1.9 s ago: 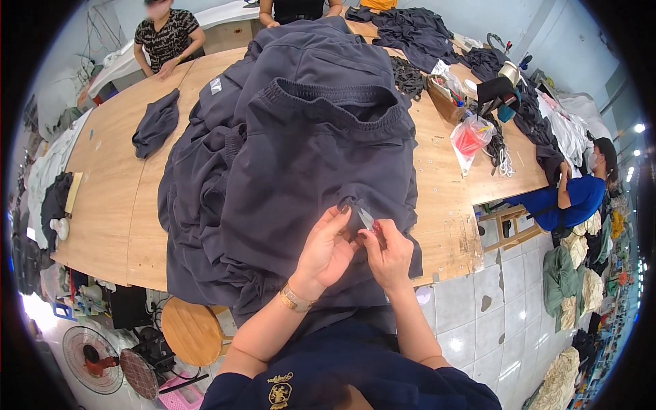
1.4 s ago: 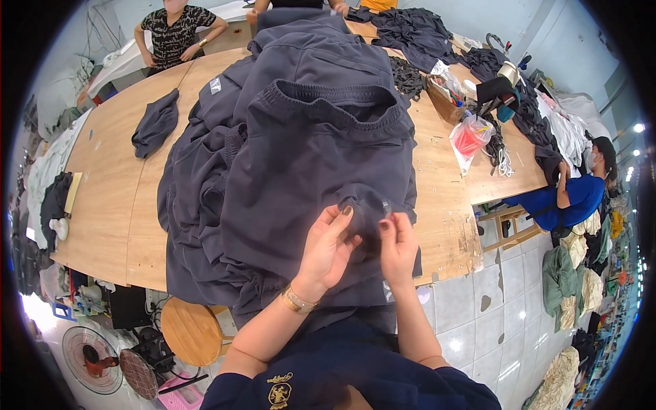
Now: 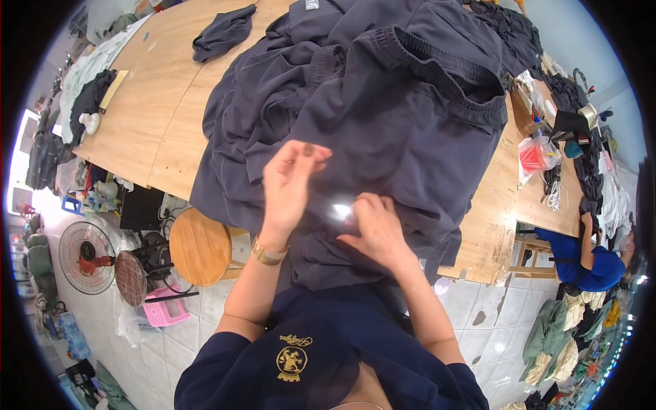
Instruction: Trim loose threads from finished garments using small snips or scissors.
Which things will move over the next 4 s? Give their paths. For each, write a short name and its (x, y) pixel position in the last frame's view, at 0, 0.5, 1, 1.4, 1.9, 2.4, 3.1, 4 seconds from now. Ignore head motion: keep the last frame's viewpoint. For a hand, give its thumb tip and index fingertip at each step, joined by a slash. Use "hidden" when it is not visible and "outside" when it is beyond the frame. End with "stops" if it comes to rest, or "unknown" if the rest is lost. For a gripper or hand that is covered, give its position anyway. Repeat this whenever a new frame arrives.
dark gray shorts with elastic waistband: (395, 143) (391, 143) (390, 134) (388, 131) (396, 135) (404, 134) (378, 109) (387, 84)
red-handled thread snips: (347, 214) (337, 229) (457, 134) (459, 134) (475, 155) (407, 168) (380, 179) (445, 166)
left hand: (310, 151)/(320, 159) (310, 186)/(303, 187) (314, 145)/(311, 137) (307, 122)/(310, 114) (311, 120)/(306, 122) (306, 144)/(323, 125) (365, 176)/(343, 139) (389, 165)/(393, 145)
right hand: (346, 231)/(357, 212) (344, 237)/(349, 222) (420, 139)/(439, 143) (426, 140)/(443, 142) (437, 159)/(456, 164) (402, 173)/(411, 172) (387, 180)/(394, 166) (425, 169)/(428, 158)

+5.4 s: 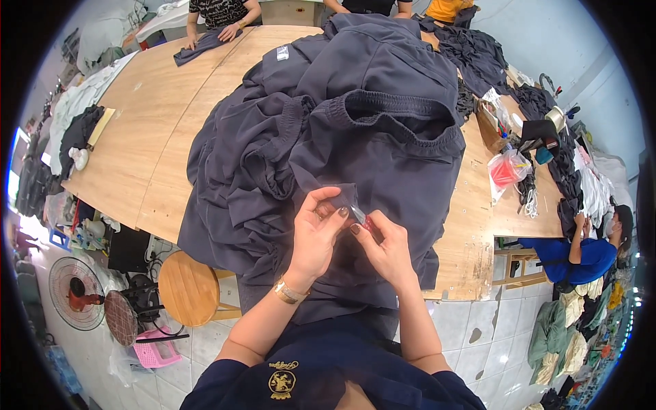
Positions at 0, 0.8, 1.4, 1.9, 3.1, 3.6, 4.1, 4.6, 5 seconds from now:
dark gray shorts with elastic waistband: (374, 172) (375, 172) (379, 176) (374, 176) (368, 182) (364, 179) (366, 179) (352, 186) (357, 185)
red-handled thread snips: (363, 219) (382, 216) (407, 201) (414, 210) (439, 231) (444, 228) (437, 230) (374, 259) (382, 266)
left hand: (344, 211)/(339, 191) (341, 212)/(333, 189) (336, 214)/(340, 170) (314, 186)/(318, 178) (386, 211)/(389, 228) (379, 238)/(388, 247) (332, 213)/(331, 214) (323, 216)/(350, 236) (329, 218)/(345, 229)
right hand: (354, 228)/(370, 232) (374, 217)/(378, 227) (374, 214)/(389, 212) (390, 218)/(403, 220) (407, 227)/(422, 233) (416, 225)/(427, 232) (402, 221)/(416, 230) (357, 247)/(369, 250) (368, 260)/(379, 256)

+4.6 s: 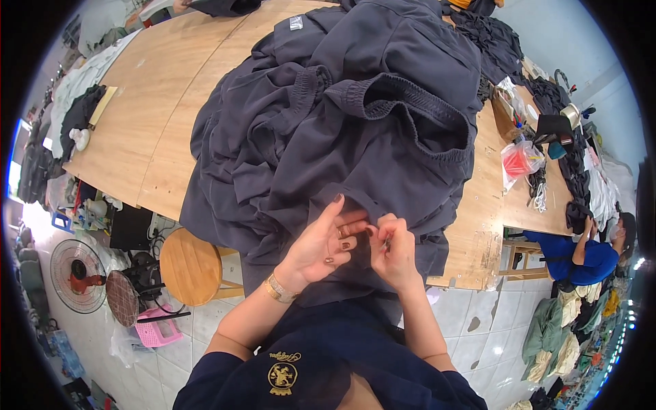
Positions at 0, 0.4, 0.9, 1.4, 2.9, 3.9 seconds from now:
red-handled thread snips: (386, 242) (394, 250) (386, 224) (386, 223) (391, 220) (387, 218)
left hand: (335, 194)/(362, 217) (341, 197)/(358, 209) (341, 203)/(365, 213) (341, 202)/(368, 209) (351, 200)/(366, 199) (351, 200)/(367, 200)
right hand: (369, 229)/(383, 233) (380, 243)/(391, 239) (380, 230)/(396, 231) (381, 228)/(397, 229) (380, 225)/(395, 227) (378, 222)/(395, 225)

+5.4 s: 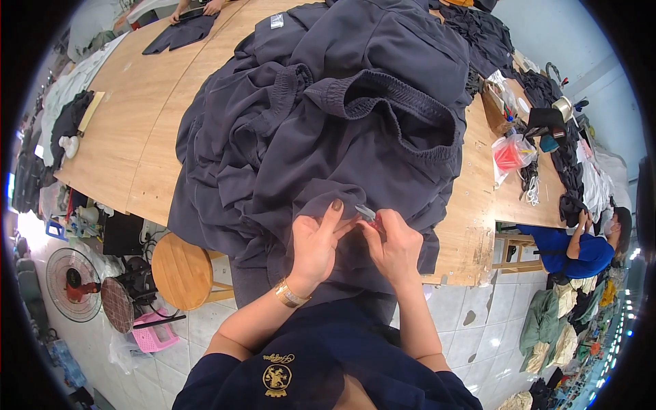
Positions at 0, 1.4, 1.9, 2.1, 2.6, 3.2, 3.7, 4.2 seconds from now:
dark gray shorts with elastic waistband: (357, 159) (370, 163) (368, 172) (375, 180) (371, 179) (373, 181) stops
red-handled thread snips: (371, 217) (459, 176) (479, 168) (466, 164) (422, 138) (394, 152) stops
left hand: (338, 203)/(350, 203) (300, 172)/(299, 166) (400, 107)/(389, 100) (409, 113)/(396, 115) (383, 141)/(390, 107) (374, 145)/(390, 115) (374, 149)/(392, 119) (375, 155)/(385, 124)
right hand: (361, 221)/(378, 224) (445, 160)/(447, 153) (459, 157)/(452, 149) (444, 143)/(440, 134) (419, 144)/(410, 148) (386, 156)/(404, 152) (384, 156)/(404, 153) (392, 159)/(408, 150)

